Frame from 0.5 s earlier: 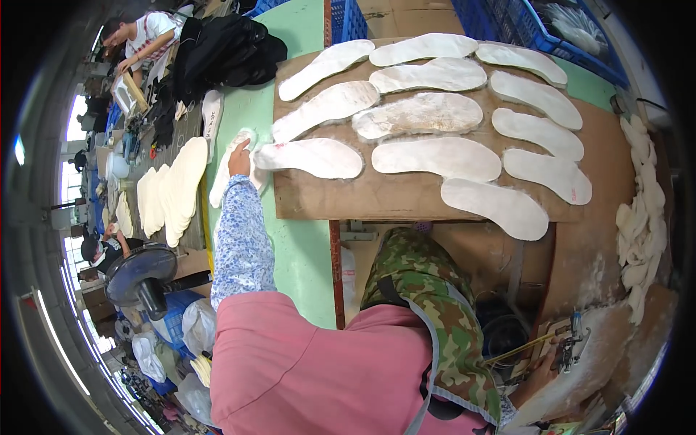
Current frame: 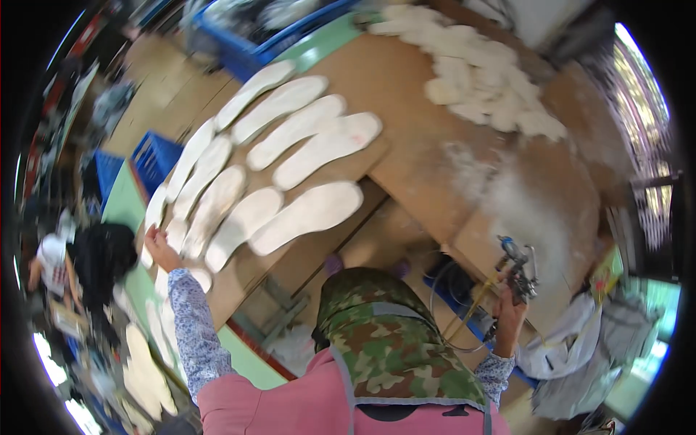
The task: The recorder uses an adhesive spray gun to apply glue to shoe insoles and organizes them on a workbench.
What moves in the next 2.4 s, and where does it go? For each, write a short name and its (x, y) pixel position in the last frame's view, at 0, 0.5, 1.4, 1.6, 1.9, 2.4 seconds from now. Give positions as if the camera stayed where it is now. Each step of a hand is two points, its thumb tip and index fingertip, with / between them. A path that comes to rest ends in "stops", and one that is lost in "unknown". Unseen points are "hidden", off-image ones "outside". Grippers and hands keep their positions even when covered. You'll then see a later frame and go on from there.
metal adhesive spray gun: (518, 270) (535, 288) (533, 314) (540, 322) (538, 331) (533, 315)
white foam insole: hidden hidden (578, 146) (594, 165) (597, 194) (513, 227)
left hand: (154, 234)/(152, 225) (474, 115)/(478, 112) (576, 123)/(575, 125) (596, 130)/(598, 136) (592, 185)/(599, 188) (468, 230)/(485, 234)
right hand: (505, 287)/(508, 274) (521, 298)/(524, 290) (521, 319)/(527, 313) (526, 326)/(529, 321) (526, 334)/(529, 328) (520, 322)/(526, 313)

